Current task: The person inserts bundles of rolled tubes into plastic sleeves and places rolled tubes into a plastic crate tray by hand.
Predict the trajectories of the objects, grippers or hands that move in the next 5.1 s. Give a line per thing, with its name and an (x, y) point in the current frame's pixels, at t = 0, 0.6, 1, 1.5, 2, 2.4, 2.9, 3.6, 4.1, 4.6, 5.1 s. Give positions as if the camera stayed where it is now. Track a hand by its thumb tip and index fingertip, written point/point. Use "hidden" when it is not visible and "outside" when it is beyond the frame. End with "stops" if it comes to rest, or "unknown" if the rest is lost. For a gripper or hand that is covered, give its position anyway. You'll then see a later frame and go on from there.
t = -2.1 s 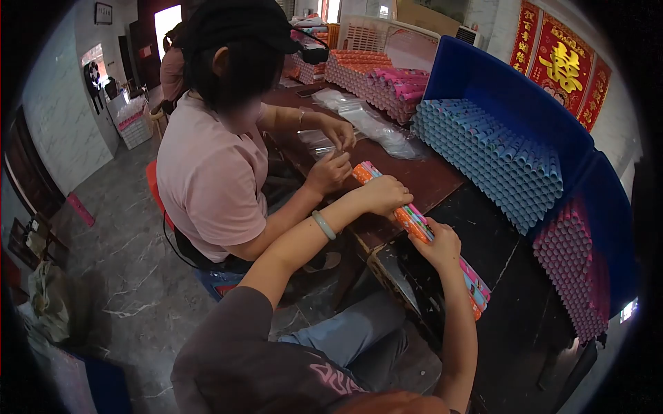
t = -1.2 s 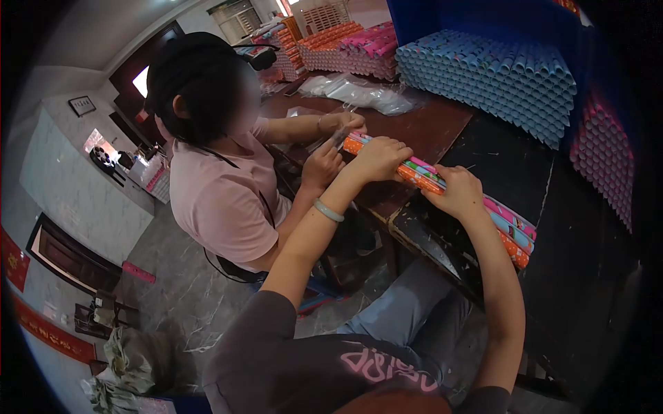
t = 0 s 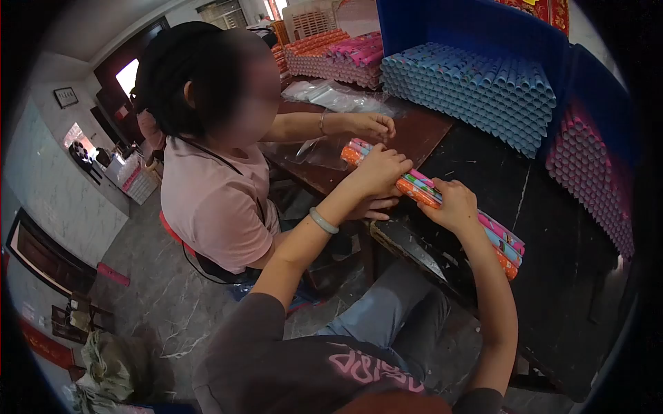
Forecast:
bundle of three wrapping paper rolls: (437, 199) (506, 278) (504, 274) (493, 264) (455, 232) (448, 230) (451, 243) (466, 268) (461, 258) (461, 263) (462, 256)
clear plastic sleeve: (329, 153) (407, 196) (404, 185) (398, 187) (419, 213) (439, 227) (458, 241) (501, 277) (471, 255) (476, 260) (476, 247)
left hand: (398, 191)/(405, 170) (490, 296)/(512, 245) (455, 250)/(476, 228) (472, 268)/(489, 241) (495, 300)/(514, 271) (473, 292)/(511, 242) (492, 323)/(509, 291) (497, 342)/(525, 307) (495, 344)/(519, 309) (444, 258)/(455, 242) (414, 234)/(423, 223)
right hand: (425, 206)/(436, 183) (502, 295)/(515, 269) (495, 283)/(510, 259) (566, 325)/(575, 319) (543, 308)/(545, 286) (534, 308)/(539, 291) (534, 328)/(537, 306) (523, 363)/(522, 366) (517, 369)/(518, 364) (509, 359)/(512, 355) (514, 354)/(513, 361)

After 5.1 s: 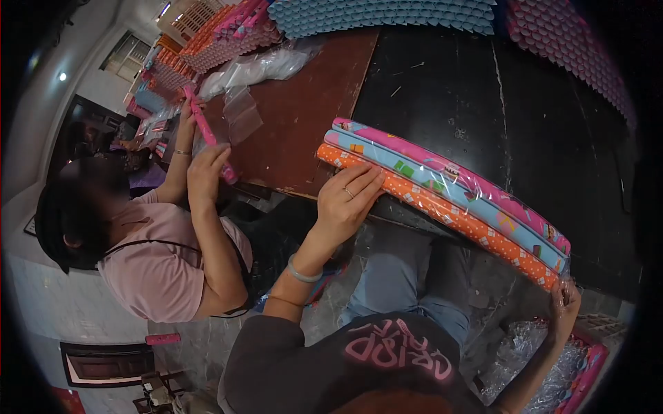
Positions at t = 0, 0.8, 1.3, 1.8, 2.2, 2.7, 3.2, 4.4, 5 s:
bundle of three wrapping paper rolls: (452, 193) (452, 193) (452, 194) (450, 192) (450, 192) (451, 192) (452, 192) (462, 209) (469, 221)
clear plastic sleeve: (460, 197) (461, 199) (460, 200) (459, 198) (459, 199) (460, 199) (461, 197) (484, 223) (483, 232)
left hand: (378, 192)/(380, 176) (486, 235)/(481, 176) (487, 232)/(479, 175) (485, 231)/(478, 173) (485, 233)/(477, 173) (486, 233)/(478, 173) (485, 230)/(478, 173) (483, 234)/(482, 179) (478, 241)/(483, 188)
right hand: (554, 287)/(555, 294) (547, 293)/(549, 295) (555, 286)/(552, 284) (565, 267)/(562, 272) (571, 257)/(566, 259) (564, 265)/(564, 266) (570, 257)/(565, 259) (607, 299)/(609, 285) (554, 303)/(555, 301)

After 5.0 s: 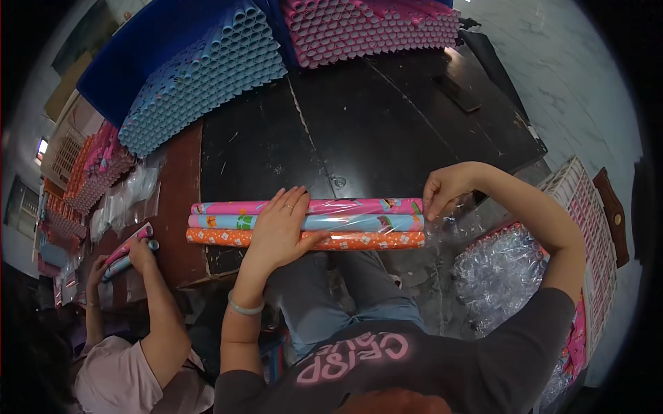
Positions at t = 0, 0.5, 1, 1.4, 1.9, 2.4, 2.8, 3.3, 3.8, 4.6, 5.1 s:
bundle of three wrapping paper rolls: (307, 224) (311, 230) (319, 245) (402, 275) (509, 364) (527, 374) (514, 373) (521, 385) (533, 383) (566, 364) (563, 366)
clear plastic sleeve: (323, 224) (322, 231) (327, 248) (407, 282) (506, 370) (525, 380) (511, 378) (517, 390) (528, 387) (560, 370) (558, 371)
left hand: (324, 232)/(304, 195) (325, 241)/(312, 198) (329, 279)/(343, 261) (409, 281)/(425, 271) (517, 376)/(517, 375) (538, 378)/(535, 382) (567, 285)/(567, 281) (575, 304)/(567, 296) (569, 321)/(576, 306) (569, 339)/(581, 312) (578, 310)/(586, 311)
right hand: (433, 223)/(436, 221) (433, 250)/(425, 259) (441, 288)/(434, 291) (454, 381)/(451, 379) outside outside outside outside outside (550, 380)/(549, 374) (545, 378)/(544, 375)

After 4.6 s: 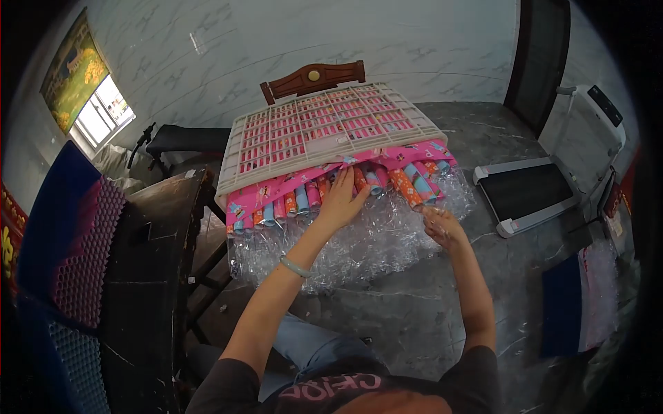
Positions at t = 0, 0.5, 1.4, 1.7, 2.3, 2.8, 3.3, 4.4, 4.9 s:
left hand: (369, 190)/(348, 167) (344, 171)/(351, 157) (343, 172)/(349, 162) (324, 172)/(326, 165) (326, 183)/(326, 180) (322, 187)/(321, 185) (339, 178)/(345, 159) (353, 167)/(357, 158) (356, 171)/(358, 169)
right hand: (424, 210)/(417, 211) (418, 218)/(413, 220) (404, 218)/(400, 220) (416, 211)/(411, 212) (407, 208)/(403, 209) (415, 218)/(409, 222) (409, 200)/(405, 202) (414, 204)/(410, 207) (401, 194)/(398, 199)

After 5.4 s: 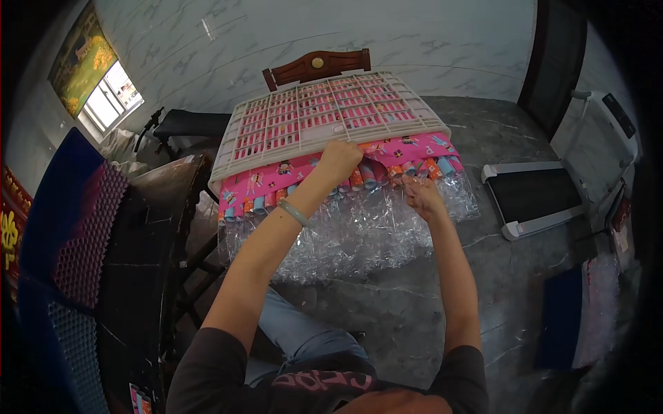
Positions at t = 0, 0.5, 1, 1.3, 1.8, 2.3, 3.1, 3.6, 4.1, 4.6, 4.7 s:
left hand: (351, 158)/(352, 157) (364, 169)/(369, 156) (407, 187)/(378, 155) (399, 184)/(379, 156) (399, 182)/(380, 158) (393, 187)/(373, 157) (197, 403)/(192, 396) outside outside outside outside
right hand: (405, 176)/(403, 184) (408, 182)/(403, 191) (452, 189)/(452, 184) (428, 178)/(427, 178) (413, 184)/(413, 184) (416, 195)/(414, 197) (234, 364)/(228, 358) outside outside outside outside

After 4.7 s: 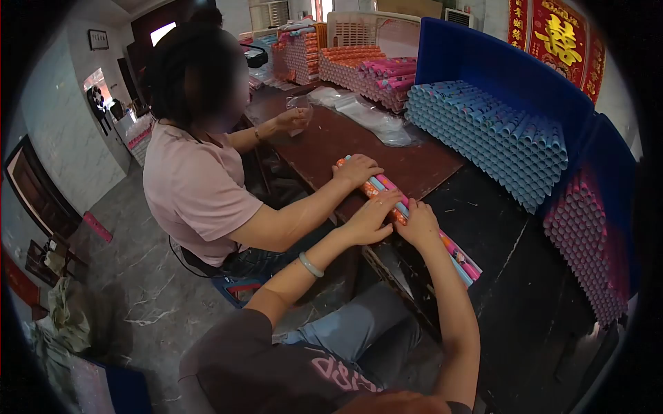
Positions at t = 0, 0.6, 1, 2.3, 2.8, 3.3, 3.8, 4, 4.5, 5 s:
bundle of three wrapping paper rolls: (412, 217) (428, 240) (419, 230) (418, 228) (422, 232) (423, 230) (431, 237) (448, 258) (485, 318) hidden
clear plastic sleeve: (298, 114) (298, 114) (298, 114) (298, 114) (298, 114) (298, 114) (342, 170) (363, 177) (451, 221) hidden
left hand: (394, 228)/(402, 198) (394, 242)/(400, 208) (386, 224)/(391, 199) (385, 221)/(389, 198) (385, 220)/(388, 199) (388, 223)/(392, 199) (398, 237)/(406, 203) (416, 262)/(426, 224) (473, 329)/(491, 292) (443, 171)/(402, 179)
right hand: (396, 223)/(412, 202) (417, 256)/(435, 229) (412, 248)/(427, 220) (412, 246)/(427, 218) (412, 246)/(427, 218) (413, 247)/(429, 219) (423, 254)/(440, 226) (443, 279)/(460, 250) (476, 340)/(498, 311) unknown

